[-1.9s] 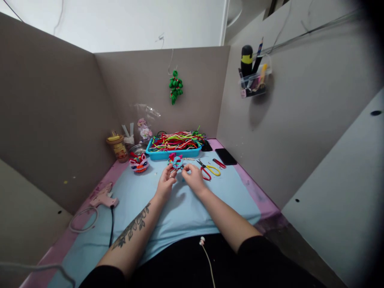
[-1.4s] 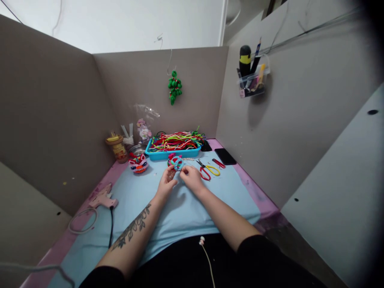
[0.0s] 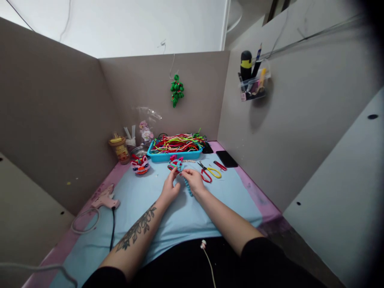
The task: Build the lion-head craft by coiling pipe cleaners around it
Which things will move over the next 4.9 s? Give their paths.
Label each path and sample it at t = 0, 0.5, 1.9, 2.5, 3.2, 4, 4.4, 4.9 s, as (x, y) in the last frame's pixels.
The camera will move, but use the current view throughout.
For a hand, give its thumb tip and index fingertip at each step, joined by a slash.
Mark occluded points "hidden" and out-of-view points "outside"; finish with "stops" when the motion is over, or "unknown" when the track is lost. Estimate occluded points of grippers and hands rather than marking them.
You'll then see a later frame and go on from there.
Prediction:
left hand: (179, 185)/(178, 169) (179, 184)/(178, 168) (171, 171)/(170, 170) (172, 172)/(168, 171) (173, 171)/(167, 170) (172, 171)/(164, 171) (171, 171)/(165, 170) (173, 172)/(167, 172)
right hand: (182, 173)/(182, 173) (182, 172)/(184, 171) (173, 177)/(174, 175) (177, 178)/(180, 176) (178, 179)/(181, 174) (177, 177)/(183, 173) stops

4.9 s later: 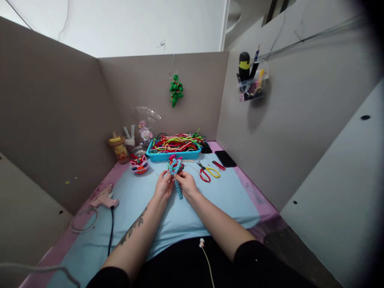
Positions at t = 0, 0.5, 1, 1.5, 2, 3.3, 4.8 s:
blue and red pipe-cleaner lion head: (175, 166) (174, 167) (167, 169) (169, 167) (174, 167) (172, 168) (167, 166)
left hand: (172, 172)/(166, 172) (169, 171)/(164, 171) (160, 167)/(160, 167) (170, 172)/(165, 167) (174, 173)/(168, 167) (168, 171)/(164, 166) (164, 170)/(162, 162)
right hand: (174, 175)/(175, 177) (173, 176)/(176, 177) (177, 179)/(178, 175) (176, 178)/(176, 176) (175, 177)/(175, 180) (177, 178)/(178, 172) (183, 173)/(181, 169)

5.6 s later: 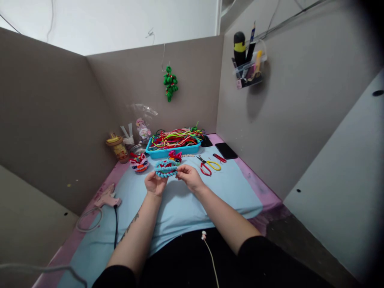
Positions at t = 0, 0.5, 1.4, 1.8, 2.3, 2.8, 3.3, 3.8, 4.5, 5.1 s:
blue and red pipe-cleaner lion head: (166, 168) (168, 169) (174, 164) (175, 164) (174, 166) stops
left hand: (156, 170)/(158, 161) (158, 171)/(162, 161) (175, 172)/(171, 162) (174, 171)/(172, 164) (169, 167)/(168, 163) (176, 172)/(171, 164) (174, 171)/(172, 167) stops
right hand: (176, 173)/(178, 171) (178, 172)/(181, 170) (183, 171)/(186, 167) (183, 171)/(186, 167) (183, 172)/(186, 168) (181, 170)/(185, 168) (180, 167)/(182, 169) (178, 168)/(180, 168) (179, 170)/(180, 171) (177, 172)/(178, 172)

